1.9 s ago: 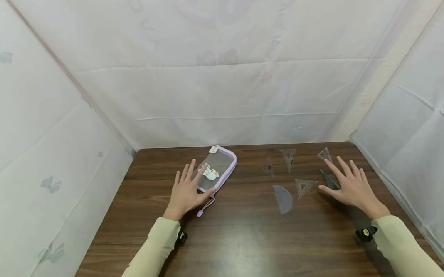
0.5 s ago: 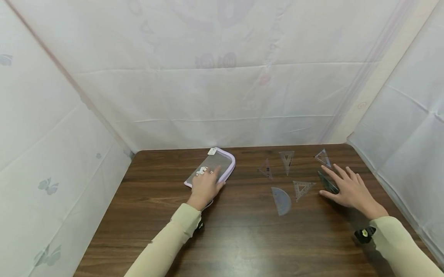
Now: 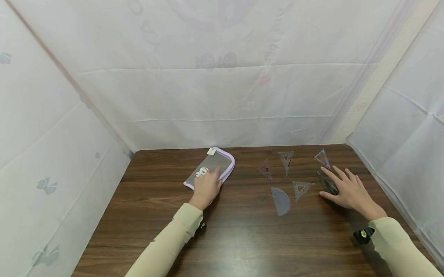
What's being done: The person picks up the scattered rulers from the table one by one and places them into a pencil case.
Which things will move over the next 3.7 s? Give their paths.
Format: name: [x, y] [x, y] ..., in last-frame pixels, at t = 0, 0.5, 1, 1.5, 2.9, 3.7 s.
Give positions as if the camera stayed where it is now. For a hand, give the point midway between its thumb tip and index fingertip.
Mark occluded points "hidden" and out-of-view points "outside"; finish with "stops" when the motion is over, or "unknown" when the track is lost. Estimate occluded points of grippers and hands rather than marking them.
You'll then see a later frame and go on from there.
left hand: [215, 176] [210, 170] [205, 169] [205, 168] [203, 169] [203, 171]
right hand: [316, 180] [317, 181] [319, 181] [320, 180] [303, 166] [279, 160]

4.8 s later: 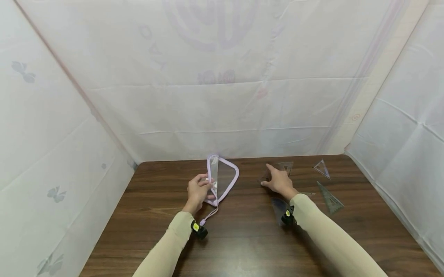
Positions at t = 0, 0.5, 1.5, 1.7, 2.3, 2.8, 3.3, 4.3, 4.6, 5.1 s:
pink transparent triangle ruler: [265, 178] [266, 178] [268, 175] [268, 175] [273, 172] [278, 168] [279, 164] [264, 163] [257, 161] [249, 163]
right hand: [259, 173] [261, 174] [264, 174] [265, 174] [270, 170] [275, 166] [277, 162] [261, 160] [253, 160] [245, 161]

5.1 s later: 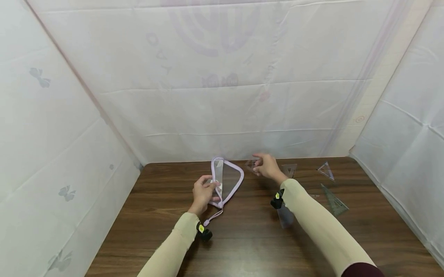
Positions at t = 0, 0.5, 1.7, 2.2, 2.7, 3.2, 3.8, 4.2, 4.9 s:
pink transparent triangle ruler: [253, 165] [244, 166] [230, 175] [229, 176] stops
right hand: [248, 162] [239, 165] [224, 172] [224, 175] [222, 174] [225, 172] [230, 168] [232, 168] [244, 169]

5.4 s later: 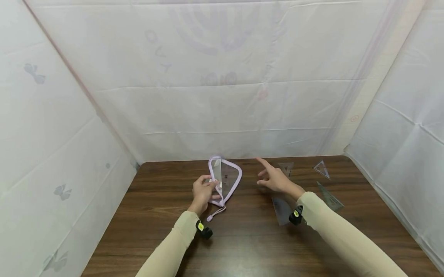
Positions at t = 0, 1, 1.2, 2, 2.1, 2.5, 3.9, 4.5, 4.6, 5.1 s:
right hand: [252, 171] [275, 195] [278, 200] [274, 209] [274, 209] [273, 208] [272, 207] [271, 206] [272, 205] [275, 202]

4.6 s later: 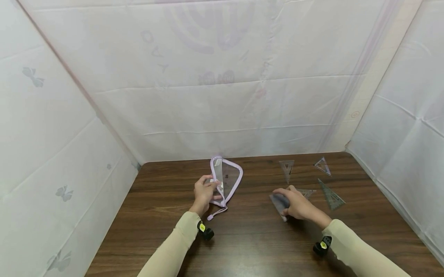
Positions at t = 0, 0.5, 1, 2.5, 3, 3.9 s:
bluish semicircular protractor: [280, 205] [281, 201] [283, 200] [277, 180] [272, 175] [265, 167]
right hand: [272, 203] [276, 200] [278, 195] [272, 175] [269, 171] [262, 164]

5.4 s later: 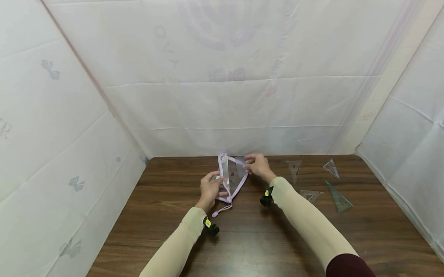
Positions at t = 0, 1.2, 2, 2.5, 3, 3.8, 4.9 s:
bluish semicircular protractor: [241, 168] [233, 171] [233, 173] stops
right hand: [239, 163] [227, 169] [228, 168] [229, 165] [232, 160] [240, 164] [261, 168]

